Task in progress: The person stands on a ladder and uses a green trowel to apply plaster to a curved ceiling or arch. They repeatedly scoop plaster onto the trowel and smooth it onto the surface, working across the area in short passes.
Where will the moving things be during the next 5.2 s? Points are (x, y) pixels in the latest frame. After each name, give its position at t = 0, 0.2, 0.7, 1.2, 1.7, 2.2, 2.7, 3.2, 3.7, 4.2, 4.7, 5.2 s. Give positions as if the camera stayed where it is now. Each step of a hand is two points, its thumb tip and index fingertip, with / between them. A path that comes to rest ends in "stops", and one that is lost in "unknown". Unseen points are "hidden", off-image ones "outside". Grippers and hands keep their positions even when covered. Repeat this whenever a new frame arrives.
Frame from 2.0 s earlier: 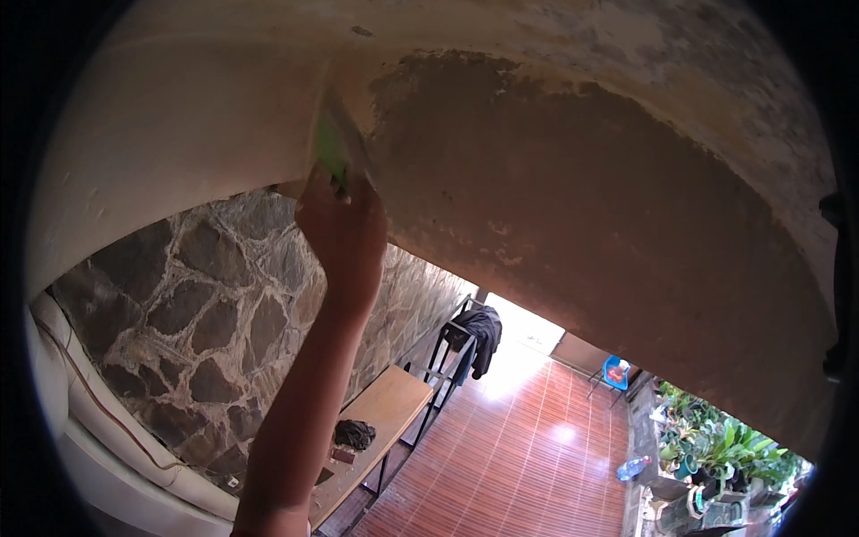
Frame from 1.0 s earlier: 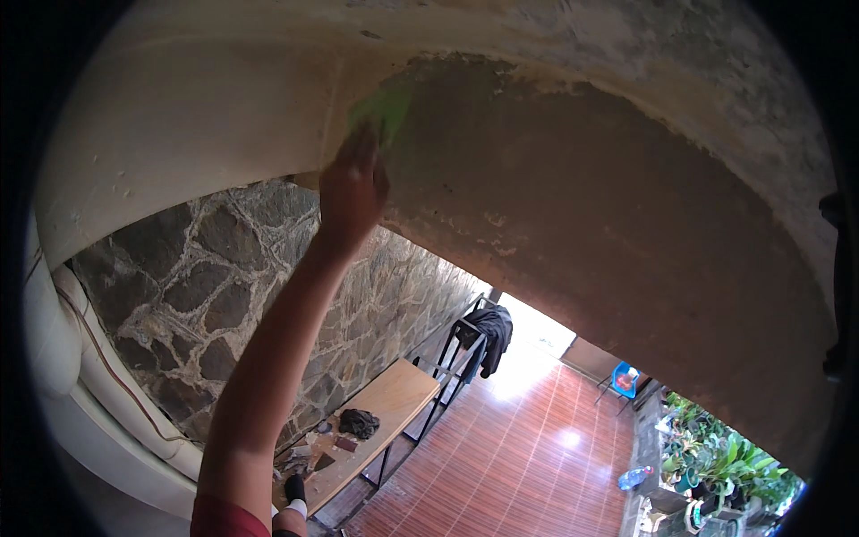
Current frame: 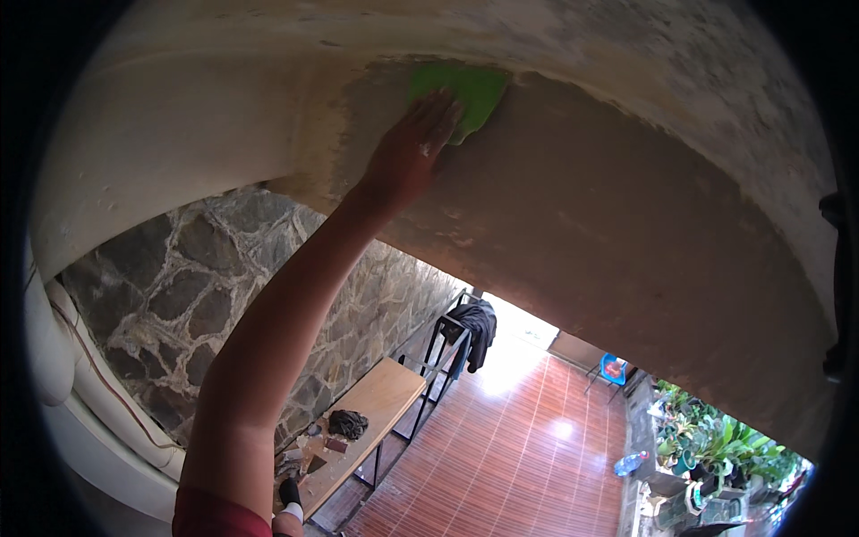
green plastic trowel: (460, 97) (458, 142) (464, 97) (475, 117) (481, 136) (413, 484) outside outside outside outside outside outside
left hand: (432, 144)/(460, 103) (423, 193)/(458, 157) (437, 145)/(463, 99) (426, 157)/(472, 113) (448, 187)/(489, 150) (376, 484)/(385, 464) outside outside outside outside outside outside

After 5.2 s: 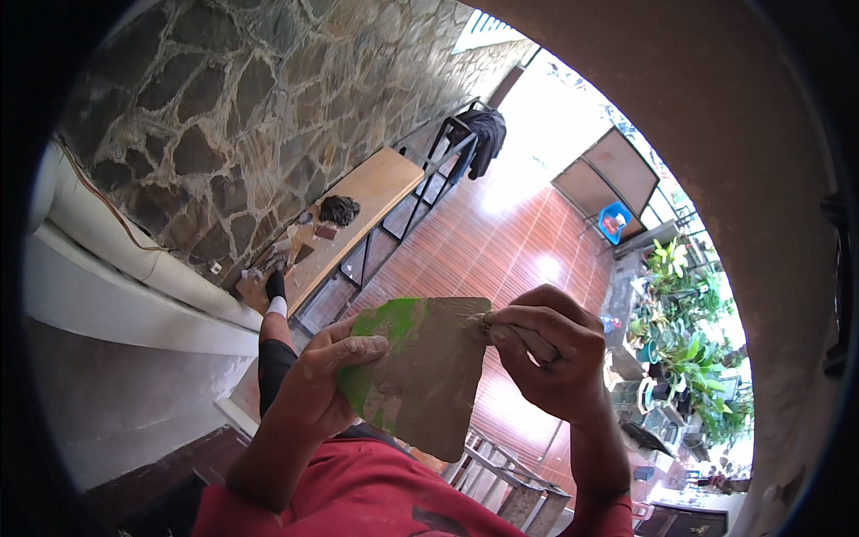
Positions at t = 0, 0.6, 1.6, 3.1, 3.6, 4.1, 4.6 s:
green plastic trowel: (416, 372) (414, 370) (350, 50) outside outside hidden outside
left hand: (368, 342)/(402, 319) (373, 344)/(396, 315) (337, 80)/(317, 62) outside outside unknown
right hand: (501, 334)/(500, 318) (499, 351)/(498, 336) (470, 349)/(454, 355) (484, 360)/(469, 365) (481, 360)/(464, 365) (476, 352)/(462, 357) (473, 351)/(457, 354)

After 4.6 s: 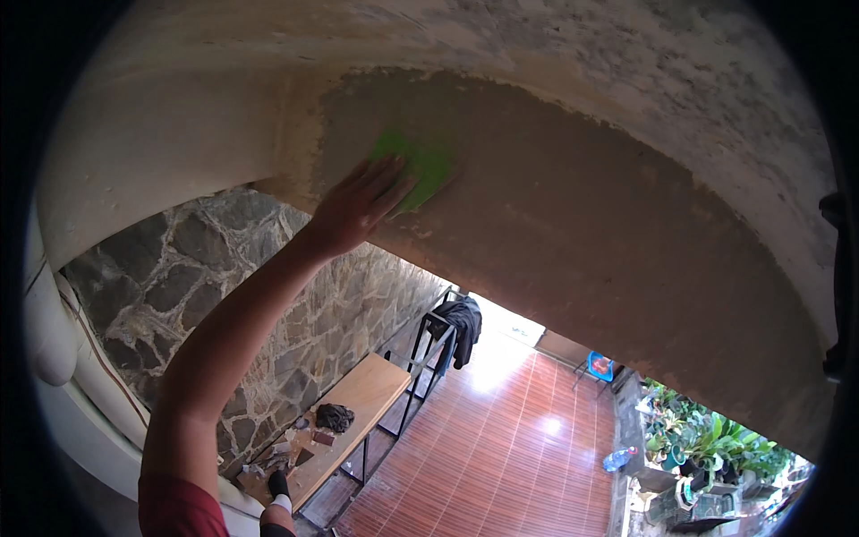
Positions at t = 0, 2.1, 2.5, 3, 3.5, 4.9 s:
green plastic trowel: (413, 168) (421, 200) (377, 173) (383, 273) (395, 115) (284, 291)
left hand: (374, 192)/(410, 168) (406, 246)/(424, 203) (359, 214)/(375, 171) (359, 301)/(384, 271) (377, 155)/(397, 117) (285, 311)/(285, 286)
right hand: outside outside outside outside (469, 529)/(458, 536) (434, 519)/(425, 528)

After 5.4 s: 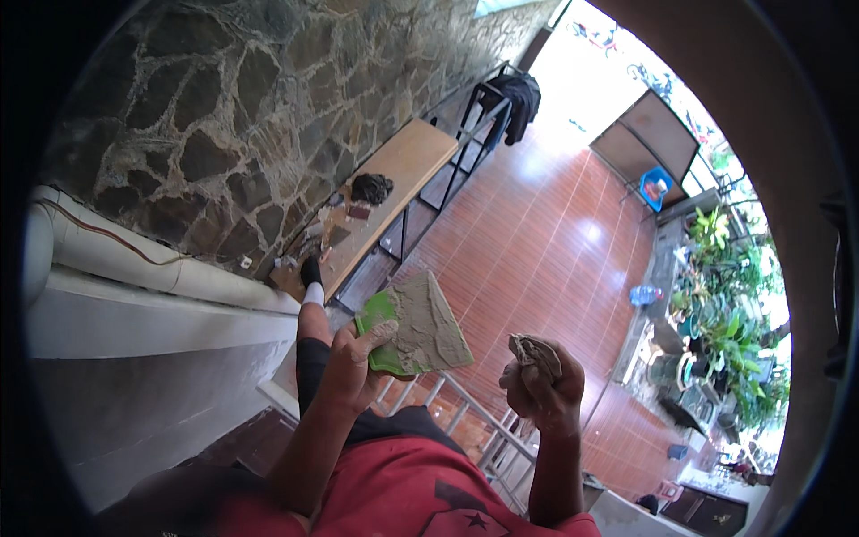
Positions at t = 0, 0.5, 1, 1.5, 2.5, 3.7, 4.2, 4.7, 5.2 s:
green plastic trowel: (413, 326) (454, 403) (469, 426) (466, 430) (462, 431) (404, 343) outside hidden outside
lump of grey plaster: (533, 354) (549, 433) (564, 458) (559, 457) (544, 456) (548, 385) hidden hidden hidden
left hand: (387, 323)/(398, 308) (425, 399)/(438, 373) (436, 418)/(445, 390) (434, 426)/(446, 398) (432, 423)/(446, 394) (360, 344)/(381, 319) outside outside outside
right hand: (523, 372)/(517, 341) (560, 436)/(551, 415) (541, 462)/(537, 445) (532, 467)/(532, 450) (519, 465)/(529, 444) (570, 387)/(528, 374) (490, 362)/(473, 364) (492, 360)/(472, 351) (493, 350)/(474, 345)

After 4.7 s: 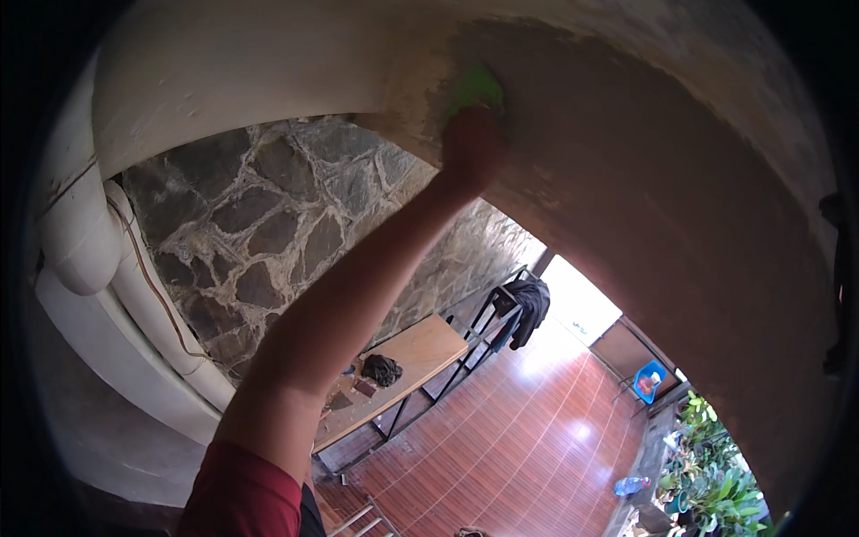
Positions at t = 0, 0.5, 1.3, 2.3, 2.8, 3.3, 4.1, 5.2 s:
green plastic trowel: (476, 94) (406, 122) (410, 102) (479, 131) (433, 111) (446, 207) (425, 170) (538, 182)
left hand: (492, 129)/(482, 124) (417, 143)/(416, 120) (426, 126)/(425, 109) (498, 167)/(493, 130) (435, 135)/(432, 115) (445, 233)/(453, 188) (432, 196)/(440, 150) (547, 238)/(550, 190)
right hand: outside/(459, 531) (478, 532)/(462, 527) (479, 533)/(461, 534) outside outside outside outside outside

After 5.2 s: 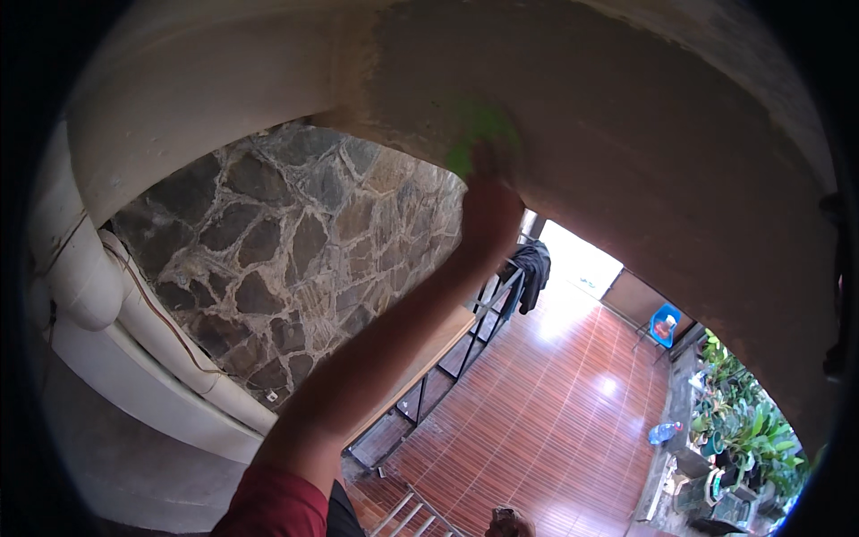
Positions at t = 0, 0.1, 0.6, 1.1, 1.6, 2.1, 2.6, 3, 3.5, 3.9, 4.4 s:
green plastic trowel: (481, 137) (516, 181) (420, 107) (443, 198) (459, 172) (426, 434) (454, 522) (468, 529) (470, 529) (461, 519) (362, 265)
lump of grey plaster: hidden hidden hidden hidden hidden (524, 465) (523, 509) (542, 528) (525, 531) (559, 523) (520, 495)
left hand: (502, 188)/(493, 142) (525, 234)/(528, 187) (431, 149)/(424, 112) (443, 236)/(448, 201) (457, 208)/(471, 175) (402, 412)/(413, 404) (425, 489)/(442, 479) (440, 498)/(457, 488) (441, 502)/(458, 487) (426, 496)/(434, 471) (359, 300)/(325, 278)
right hand: (510, 513)/(499, 512) (509, 516)/(499, 515) (494, 497)/(481, 498) (461, 463)/(448, 462) (448, 460)/(437, 459) (522, 465)/(514, 455) (513, 515)/(508, 500) (515, 535)/(518, 517) outside/(526, 529) (552, 519)/(557, 506) (521, 487)/(512, 483)

